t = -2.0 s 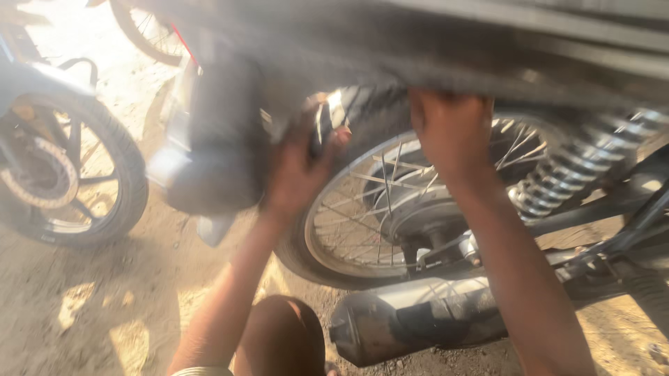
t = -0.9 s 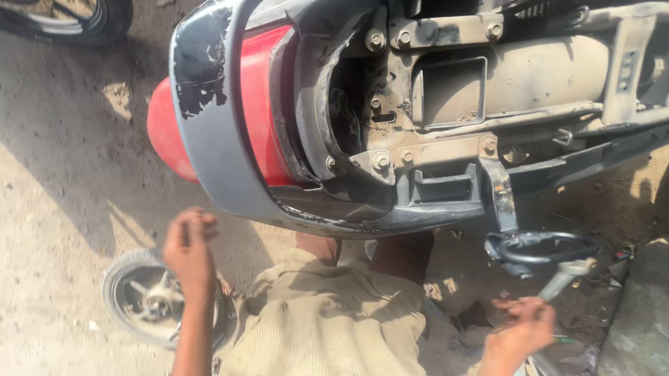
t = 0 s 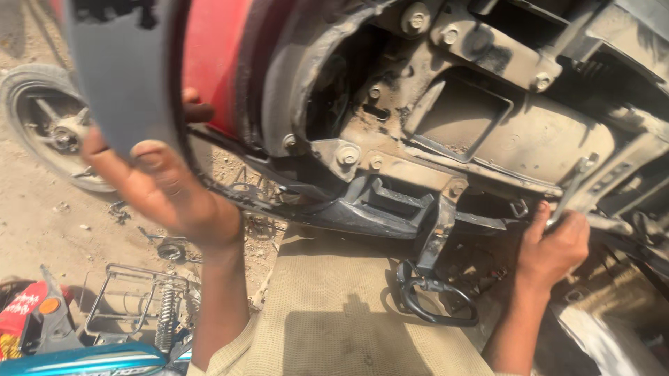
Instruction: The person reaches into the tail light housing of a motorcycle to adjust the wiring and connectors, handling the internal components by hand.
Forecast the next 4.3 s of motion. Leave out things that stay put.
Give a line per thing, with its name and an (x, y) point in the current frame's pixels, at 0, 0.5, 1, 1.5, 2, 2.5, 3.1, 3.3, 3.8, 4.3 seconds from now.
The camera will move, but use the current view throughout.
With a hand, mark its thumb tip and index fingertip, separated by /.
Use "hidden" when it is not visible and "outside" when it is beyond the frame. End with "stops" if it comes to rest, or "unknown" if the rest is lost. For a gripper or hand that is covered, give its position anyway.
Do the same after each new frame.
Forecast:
silver open-ended wrench: (571, 191) (606, 154) stops
left hand: (141, 158)/(126, 119) (148, 129)/(135, 107) (152, 117)/(143, 96) (158, 110)/(146, 90) (163, 112)/(149, 93) (158, 117)/(150, 97) (153, 116)/(154, 99) (149, 112)/(153, 95) (129, 87)/(143, 96) (147, 83)/(150, 100)
right hand: (545, 209)/(555, 223) (553, 196)/(577, 205) (360, 73)/(351, 55) (363, 85)/(353, 62) (368, 83)/(353, 62) (346, 89)/(335, 56) (354, 67)/(356, 55) (331, 72)/(322, 44) (354, 86)/(343, 69) (330, 69)/(333, 38)

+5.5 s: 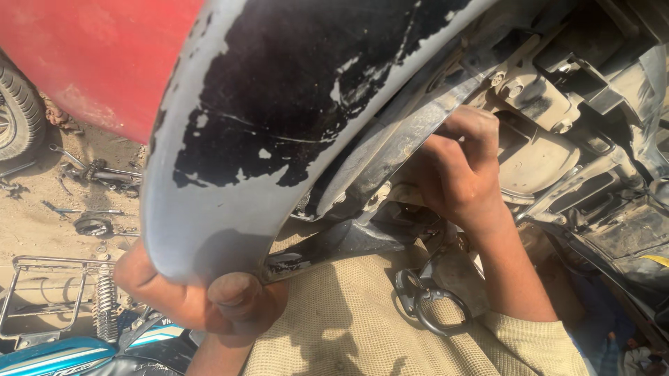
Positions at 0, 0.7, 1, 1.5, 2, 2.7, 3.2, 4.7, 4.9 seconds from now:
left hand: (234, 288)/(174, 225) (233, 287)/(173, 228) (228, 291)/(192, 202) (236, 294)/(227, 185) (241, 290)/(180, 230) (247, 272)/(194, 217) (236, 271)/(188, 210) outside outside
right hand: (417, 153)/(422, 138) (388, 162)/(396, 148) (387, 159)/(399, 160) (389, 154)/(400, 169) (396, 155)/(404, 168) (394, 173)/(388, 157) (390, 159)/(385, 145) (386, 185)/(391, 176) (365, 137)/(384, 119)

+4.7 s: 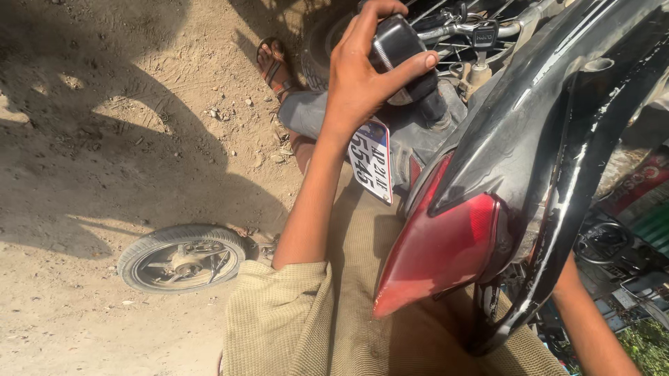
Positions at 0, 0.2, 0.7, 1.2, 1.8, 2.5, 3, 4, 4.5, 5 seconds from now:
black turn indicator lamp: (400, 57) (403, 43) (394, 38) (380, 63) (377, 78) (384, 83) hidden hidden hidden hidden
bunch of green and blue wires with connectors: hidden hidden hidden hidden hidden hidden (607, 284) (591, 302) (590, 302) (595, 315)
left hand: (429, 60)/(398, 14) (431, 51)/outside (408, 8)/(390, 2) (430, 121)/(467, 93) (436, 139)/(453, 123) (440, 151)/(453, 135) (495, 324)/(467, 260) (517, 309)/(536, 332) (523, 309)/(539, 328) (517, 307)/(531, 326)
right hand: (529, 236)/(526, 225) (514, 229)/(522, 211) (525, 256)/(562, 235) (547, 261)/(575, 237) (546, 255)/(557, 234) (519, 247)/(538, 229) (480, 229)/(487, 229) (476, 216)/(484, 222) (476, 215)/(482, 220) (471, 237)/(489, 221)

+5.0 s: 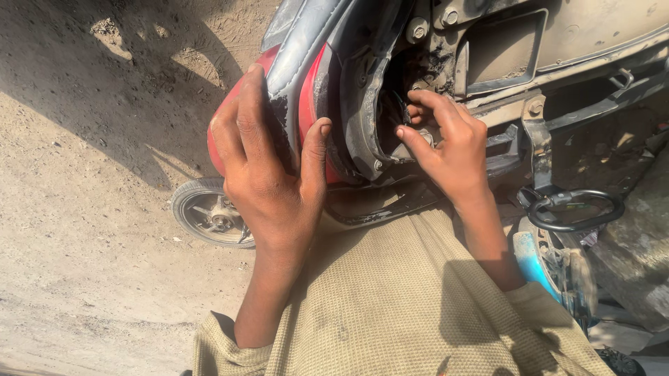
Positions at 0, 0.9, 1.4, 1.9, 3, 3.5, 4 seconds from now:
bunch of green and blue wires with connectors: (401, 110) (370, 103) (360, 105) (359, 103) (361, 103) (365, 103) (376, 97)
left hand: (322, 118)/(255, 79) (307, 118)/(237, 73) (314, 115)/(237, 71) (305, 117)/(234, 68) (308, 115)/(234, 63) (307, 114)/(233, 62) (302, 115)/(232, 66)
right hand: (402, 126)/(414, 99) (407, 111)/(410, 91) (456, 86)/(459, 85) (403, 105)/(409, 99) (413, 105)/(415, 97) (414, 103)/(417, 107) (429, 95)/(431, 102)

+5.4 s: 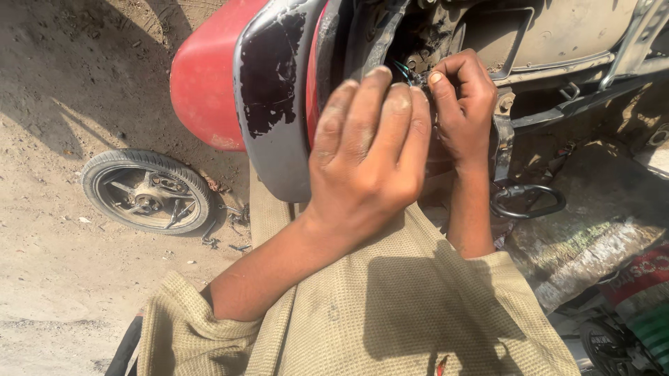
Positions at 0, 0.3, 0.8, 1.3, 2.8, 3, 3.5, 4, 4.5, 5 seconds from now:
bunch of green and blue wires with connectors: (413, 76) (475, 95) (519, 97) (516, 90) (501, 102) (503, 98) (474, 90) (420, 24) outside outside
left hand: (399, 108)/(403, 85) (424, 101)/(421, 102) (433, 83)/(427, 95) (437, 86)/(430, 89) (423, 81)/(419, 81) (422, 90)/(423, 74) (418, 133)/(421, 107) (383, 185)/(391, 160) (331, 152)/(305, 127) (304, 127)/(297, 90)
right hand: (434, 72)/(438, 79) (445, 78)/(443, 82) (451, 72)/(450, 76) (442, 76)/(447, 82) (442, 81)/(427, 71) (441, 78)/(422, 69) (426, 68)/(420, 70) (405, 44)/(402, 48) (405, 14)/(402, 16) (400, 9)/(394, 7)

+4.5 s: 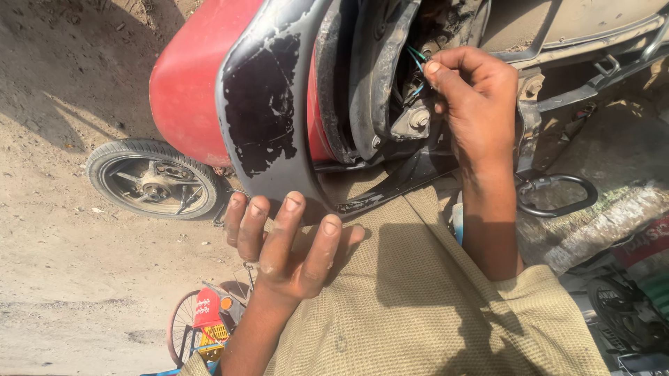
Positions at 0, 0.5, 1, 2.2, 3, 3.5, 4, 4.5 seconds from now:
bunch of green and blue wires with connectors: (420, 71) (404, 56) (400, 52) (456, 68) (440, 75) (445, 79) (473, 66) (461, 52)
left hand: (365, 230)/(342, 219) (332, 196)/(325, 166) (339, 201)/(315, 163) (441, 73)/(441, 65) (438, 81)/(430, 66) (445, 90)/(442, 67) (487, 64)/(504, 28) (463, 64)/(429, 12)
right hand: (430, 66)/(426, 66) (422, 55)/(416, 52) (454, 38)/(443, 50) (505, 54)/(462, 76) (463, 87)/(429, 75) (459, 88)/(438, 68) (466, 52)/(459, 48) (474, 49)/(460, 45)

